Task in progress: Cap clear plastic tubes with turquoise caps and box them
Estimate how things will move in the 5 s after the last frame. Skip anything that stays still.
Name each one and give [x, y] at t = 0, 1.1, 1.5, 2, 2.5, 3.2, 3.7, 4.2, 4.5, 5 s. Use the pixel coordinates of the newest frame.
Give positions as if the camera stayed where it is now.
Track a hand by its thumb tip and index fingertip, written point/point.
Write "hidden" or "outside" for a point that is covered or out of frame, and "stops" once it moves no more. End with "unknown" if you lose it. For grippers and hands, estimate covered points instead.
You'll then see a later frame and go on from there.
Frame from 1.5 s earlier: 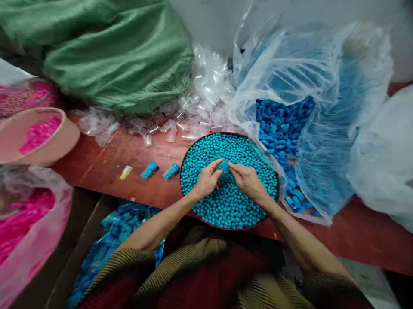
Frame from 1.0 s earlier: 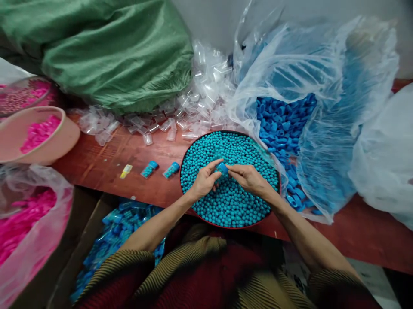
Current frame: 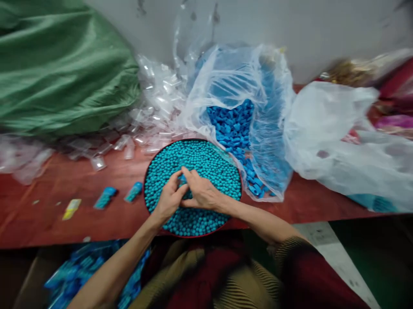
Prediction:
clear tube of turquoise beads: [183, 182] [113, 206] stops
clear tube of turquoise beads: hidden hidden hidden hidden hidden [186, 171] [182, 172] [176, 181] [170, 183] [178, 182]
handful of blue caps: hidden [243, 152] [216, 140] [215, 148] [207, 155] stops
blue plastic cap: hidden hidden hidden hidden hidden hidden [203, 173] [186, 177] stops
left hand: [190, 184]/[187, 172] [172, 183]/[173, 176] [183, 176]/[185, 171] [187, 175]/[185, 170] [189, 176]/[189, 172] [187, 173]/[188, 173] [182, 175]/[183, 171] [173, 180]/[174, 177] [167, 183]/[168, 179] [175, 184]/[176, 179]
right hand: [178, 204]/[179, 169] [237, 147]/[244, 147] [220, 140]/[220, 137] [217, 129]/[218, 125] [214, 151]/[210, 151] [200, 169]/[195, 166] [194, 168]/[192, 161] [202, 181]/[184, 181] [188, 182]/[186, 181] [191, 179]/[183, 177]

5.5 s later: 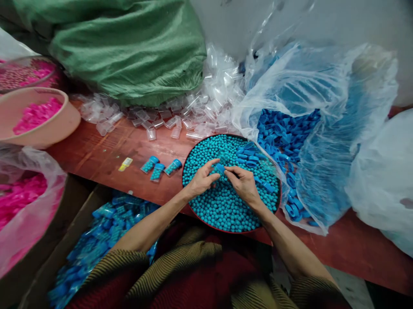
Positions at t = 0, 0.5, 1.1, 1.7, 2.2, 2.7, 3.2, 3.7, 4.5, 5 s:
clear tube of turquoise beads: [217, 171] [217, 176] [218, 178] [170, 167] [159, 180] stops
clear tube of turquoise beads: hidden hidden hidden hidden hidden hidden [226, 161] [228, 164] [225, 168] [224, 175]
blue plastic cap: [222, 170] [224, 177] [220, 174] [177, 164] [164, 176] stops
blue plastic cap: hidden hidden hidden hidden hidden [235, 170] [233, 166] [233, 162] [231, 165] [226, 172]
left hand: [221, 175]/[221, 161] [221, 178]/[221, 171] [223, 178]/[224, 172] [175, 168]/[175, 159] [222, 163]/[221, 155] [228, 167]/[225, 162] [227, 163]/[226, 163] [234, 168]/[233, 157] [230, 174]/[230, 162] [231, 176]/[231, 171]
right hand: [225, 172]/[220, 171] [227, 177]/[222, 169] [209, 190]/[218, 166] [252, 177]/[257, 174] [249, 175]/[234, 172] [234, 173]/[238, 173] [235, 169]/[230, 161] [235, 164]/[231, 166] [233, 169]/[229, 159] [215, 188]/[224, 168]

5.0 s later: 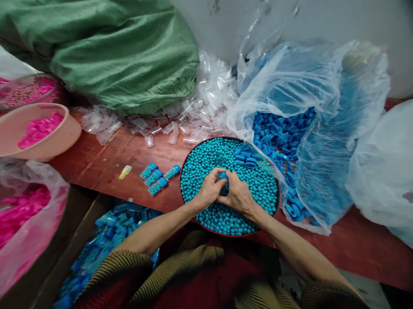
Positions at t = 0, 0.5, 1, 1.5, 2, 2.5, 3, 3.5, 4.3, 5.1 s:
clear tube of turquoise beads: [221, 179] [163, 169] [153, 177] stops
clear tube of turquoise beads: hidden hidden hidden hidden [222, 162] [225, 165] [223, 167] [222, 173] [216, 173] [165, 168]
blue plastic cap: [223, 175] [168, 166] [159, 171] stops
blue plastic cap: hidden hidden hidden hidden [235, 161] [230, 164] [227, 165] [227, 173] [217, 170] [166, 163]
left hand: [227, 179]/[228, 174] [165, 167]/[164, 158] [219, 161]/[218, 154] [224, 163]/[223, 160] [222, 165]/[223, 163] [223, 170]/[226, 163] [226, 171]/[227, 158] [225, 176]/[226, 166] [217, 174]/[218, 167] [187, 171]/[186, 160]
right hand: [213, 192]/[221, 171] [245, 165]/[246, 163] [239, 165]/[246, 164] [243, 169]/[242, 167] [235, 164]/[229, 159] [232, 166]/[230, 167] [230, 166]/[226, 170] [231, 169]/[226, 160] [209, 189]/[216, 164] [214, 202]/[210, 195]

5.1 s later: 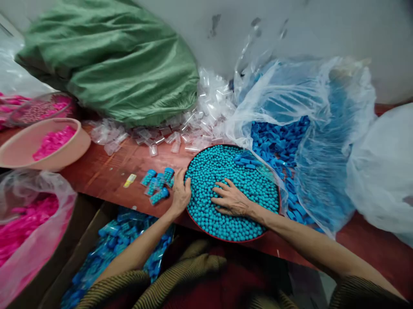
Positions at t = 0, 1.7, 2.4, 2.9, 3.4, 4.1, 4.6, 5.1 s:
clear tube of turquoise beads: hidden hidden hidden hidden hidden hidden [227, 172] [222, 180]
bunch of empty clear tubes: [212, 120] [206, 113] [223, 130] [226, 142] [222, 155] stops
left hand: [190, 178]/[188, 167] [201, 116]/[202, 116] [220, 138]/[218, 131] [222, 142]/[219, 140] [222, 172]/[218, 163] [223, 171]/[227, 158] [234, 173]/[231, 161] [226, 185]/[225, 173]
right hand: [216, 209]/[212, 202] [213, 113]/[212, 116] [227, 135]/[225, 131] [234, 148]/[229, 138] [229, 171]/[225, 166] [240, 179]/[242, 178] [231, 182]/[229, 177] [229, 182]/[223, 177]

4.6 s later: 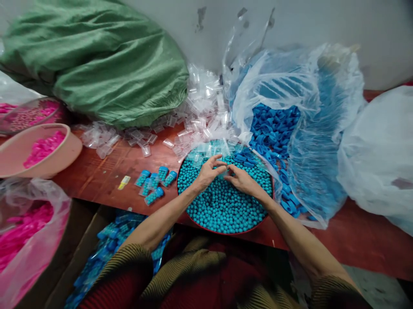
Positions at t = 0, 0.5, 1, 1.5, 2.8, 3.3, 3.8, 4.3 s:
clear tube of turquoise beads: [221, 167] [216, 176] [215, 175] [219, 176] [221, 181] [219, 182] [221, 180] hidden
left hand: [227, 168]/[224, 156] [220, 181]/[218, 169] [216, 184]/[216, 175] [219, 185]/[222, 167] [219, 192]/[222, 169] [219, 191]/[221, 174] [219, 190]/[221, 170] [222, 187]/[224, 170]
right hand: [225, 177]/[223, 173] [224, 178]/[217, 173] [219, 168]/[216, 160] [224, 176]/[217, 177] [221, 152]/[220, 148] [220, 153]/[215, 149] [226, 172]/[224, 170] [207, 173]/[207, 159]

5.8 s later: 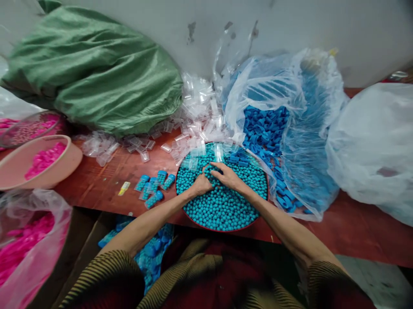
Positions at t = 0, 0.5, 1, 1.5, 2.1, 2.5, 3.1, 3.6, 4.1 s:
clear tube of turquoise beads: [210, 173] [214, 176] [212, 178] [210, 183] [207, 181] [208, 182] [212, 197] [212, 190] [209, 193]
blue plastic cap: hidden [233, 162] [233, 167] [230, 177] [230, 169] [211, 180] [217, 196] [212, 187] [209, 190]
left hand: [221, 186]/[218, 165] [223, 189]/[214, 164] [220, 192]/[211, 163] [212, 187]/[210, 183] [208, 185]/[205, 182] [211, 186]/[213, 178] [215, 202]/[218, 194] [214, 193]/[216, 179] [212, 193]/[213, 189]
right hand: [213, 169]/[210, 163] [234, 165]/[235, 161] [232, 171]/[231, 167] [230, 180]/[228, 175] [230, 171]/[229, 168] [214, 182]/[210, 181] [224, 203]/[216, 199] [209, 207]/[209, 179] [201, 207]/[204, 182]

